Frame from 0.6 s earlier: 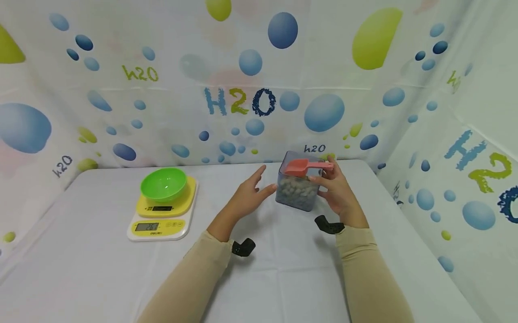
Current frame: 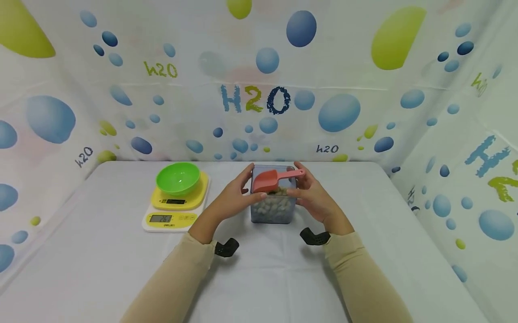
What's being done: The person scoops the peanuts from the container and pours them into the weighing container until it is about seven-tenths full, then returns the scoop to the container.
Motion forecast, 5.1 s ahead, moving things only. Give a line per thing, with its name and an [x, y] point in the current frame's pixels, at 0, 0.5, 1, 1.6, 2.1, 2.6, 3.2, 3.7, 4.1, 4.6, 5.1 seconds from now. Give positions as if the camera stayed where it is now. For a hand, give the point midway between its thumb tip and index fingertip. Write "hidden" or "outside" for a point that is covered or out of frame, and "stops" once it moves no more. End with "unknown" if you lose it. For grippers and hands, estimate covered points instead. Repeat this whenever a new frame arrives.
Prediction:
right hand: [285, 175] [269, 176] [272, 183] [275, 182] [277, 186] [275, 189] [272, 184] [269, 183] [269, 183] [270, 186] [265, 185]

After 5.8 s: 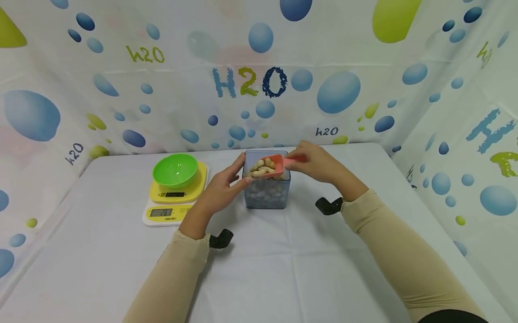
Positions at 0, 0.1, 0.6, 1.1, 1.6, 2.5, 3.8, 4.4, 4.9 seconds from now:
pink plastic scoop: [274, 166] [274, 166] [275, 161] [260, 149] [224, 148] [193, 160] [183, 163] [190, 159] [214, 148]
scoopful of peanuts: [263, 168] [263, 167] [265, 161] [250, 148] [214, 147] [186, 163] [176, 175] stops
left hand: [242, 165] [243, 165] [240, 165] [196, 164] [154, 170] [150, 172] unknown
right hand: [278, 164] [280, 163] [281, 161] [265, 149] [229, 148] [192, 161] [189, 160] [193, 157] [216, 149]

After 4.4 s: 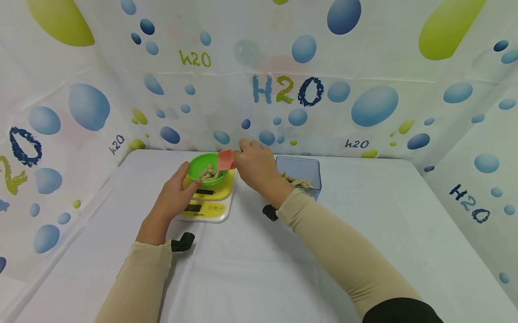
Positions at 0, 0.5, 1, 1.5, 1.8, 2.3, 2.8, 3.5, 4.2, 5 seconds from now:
pink plastic scoop: [227, 160] [251, 151] [294, 153] [304, 169] [299, 170] [297, 172] [295, 171] [296, 175] stops
left hand: [188, 169] [194, 161] [227, 158] [267, 167] [275, 170] stops
right hand: [229, 158] [252, 152] [298, 153] [306, 165] [299, 166] [296, 172] [295, 172] [296, 174] stops

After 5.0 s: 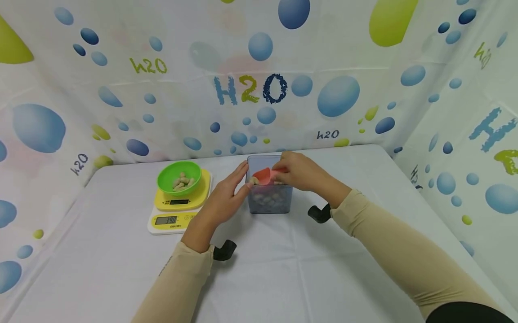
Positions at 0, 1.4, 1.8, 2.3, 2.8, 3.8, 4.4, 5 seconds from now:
pink plastic scoop: [265, 177] [272, 173] [273, 171] [276, 168] [276, 165] [225, 157] [204, 163] [197, 166]
right hand: [265, 177] [275, 171] [277, 169] [281, 166] [281, 162] [230, 154] [205, 162] [195, 168]

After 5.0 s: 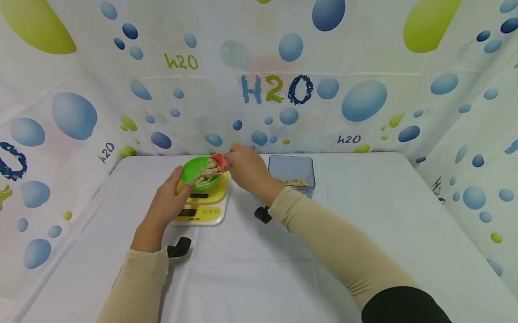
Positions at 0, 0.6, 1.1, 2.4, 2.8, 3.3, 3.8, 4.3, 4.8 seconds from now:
pink plastic scoop: [220, 162] [218, 164] [222, 161] [281, 155] [298, 158] [302, 169] [301, 175] [299, 170] [294, 180]
right hand: [219, 164] [219, 161] [224, 161] [287, 154] [304, 157] [305, 168] [302, 174] [300, 164] [293, 176]

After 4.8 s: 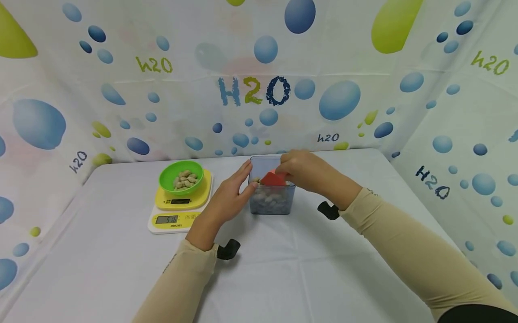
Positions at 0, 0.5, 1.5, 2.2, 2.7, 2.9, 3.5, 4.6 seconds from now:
pink plastic scoop: [274, 179] [271, 179] [269, 182] [269, 178] [270, 176] [271, 176] [274, 175] [278, 169]
right hand: [274, 176] [270, 179] [268, 181] [270, 177] [273, 174] [273, 174] [278, 174] [284, 166]

